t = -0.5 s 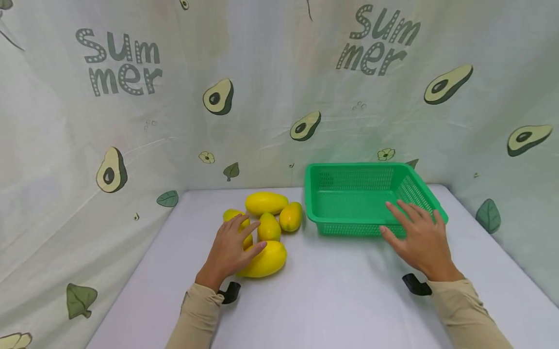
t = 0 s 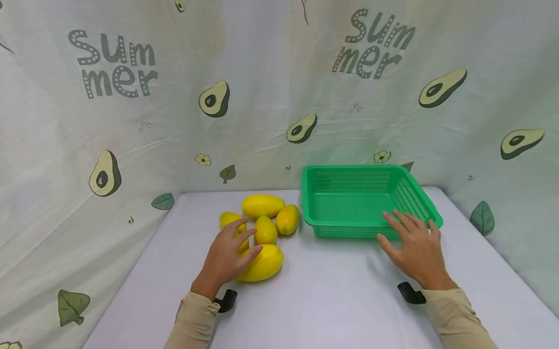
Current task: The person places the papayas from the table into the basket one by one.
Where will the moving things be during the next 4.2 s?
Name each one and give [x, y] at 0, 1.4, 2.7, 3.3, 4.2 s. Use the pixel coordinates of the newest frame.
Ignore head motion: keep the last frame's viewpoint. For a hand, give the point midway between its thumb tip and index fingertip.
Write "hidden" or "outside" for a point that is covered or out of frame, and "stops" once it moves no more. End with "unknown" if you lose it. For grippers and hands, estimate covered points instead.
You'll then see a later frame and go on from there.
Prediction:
left hand: [258, 242] [246, 248] [228, 245] stops

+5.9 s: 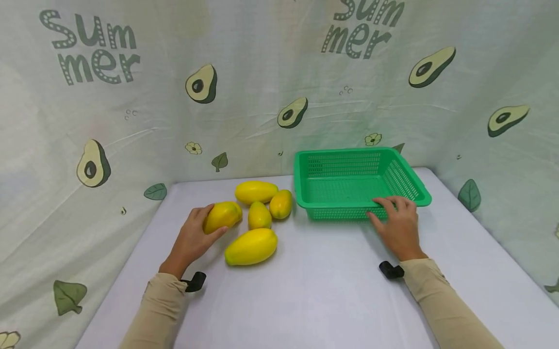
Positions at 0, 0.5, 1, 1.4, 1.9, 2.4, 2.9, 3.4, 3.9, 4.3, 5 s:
small yellow papaya: [222, 217] [229, 210] [237, 200] [242, 195] [256, 191] [269, 185] [284, 186] [296, 181] [306, 180] [311, 179] [321, 187]
left hand: [219, 218] [228, 209] [237, 200] [246, 195] [260, 190] [275, 184] [293, 183] [303, 178] [316, 178] [325, 177] [337, 185]

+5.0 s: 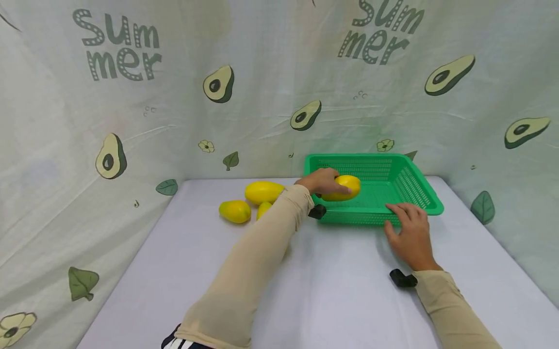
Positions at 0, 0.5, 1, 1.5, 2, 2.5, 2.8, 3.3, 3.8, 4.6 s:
small yellow papaya: [341, 188] [348, 193] [359, 194] [362, 203] [337, 180] stops
left hand: [348, 189] [356, 193] [366, 194] [372, 188] [353, 185] [344, 179] [338, 179] [331, 181] [318, 185] [303, 189]

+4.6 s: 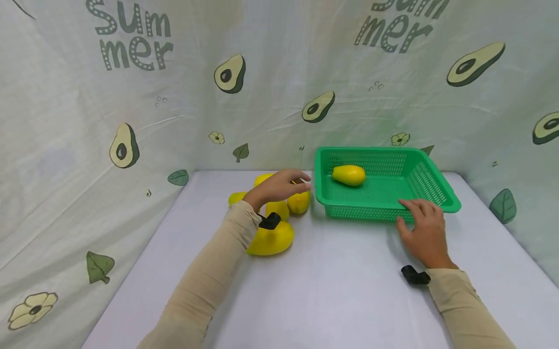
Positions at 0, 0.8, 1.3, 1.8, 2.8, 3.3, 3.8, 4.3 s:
large yellow papaya: [268, 238] [268, 238] [268, 238] [268, 238] [268, 238] [257, 244] stops
left hand: [313, 185] [272, 203] [248, 214] [241, 225] [255, 238] [260, 239] stops

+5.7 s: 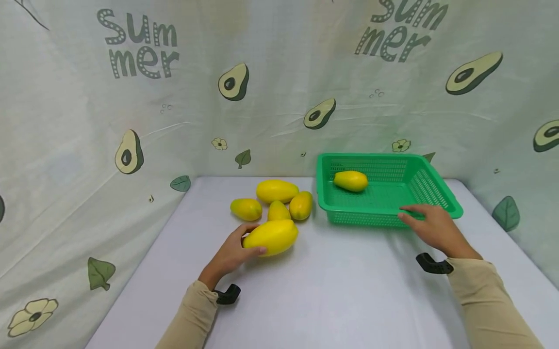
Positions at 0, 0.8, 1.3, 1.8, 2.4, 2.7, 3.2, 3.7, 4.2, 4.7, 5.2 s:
large yellow papaya: [271, 238] [274, 218] [283, 205] [299, 194] [317, 188] [320, 189] [325, 182] [334, 178] [341, 181] [346, 181] [350, 180]
left hand: [264, 238] [268, 219] [277, 204] [293, 193] [313, 186] [316, 187] [322, 178] [332, 172] [339, 175] [342, 175] [349, 174]

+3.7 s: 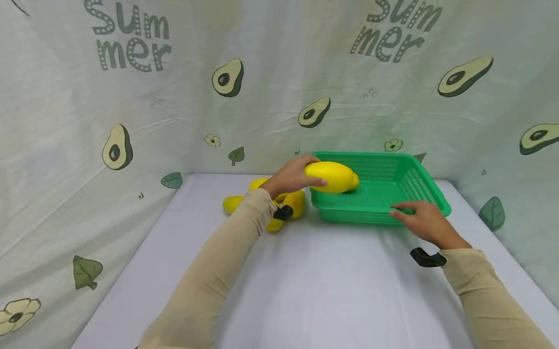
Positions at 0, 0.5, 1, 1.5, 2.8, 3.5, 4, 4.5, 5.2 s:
large yellow papaya: [329, 177] [336, 180] [340, 180] [345, 179] [353, 177] [359, 201] stops
left hand: [327, 171] [333, 174] [336, 174] [343, 173] [355, 167] [331, 160] [316, 163] [291, 166] [267, 174]

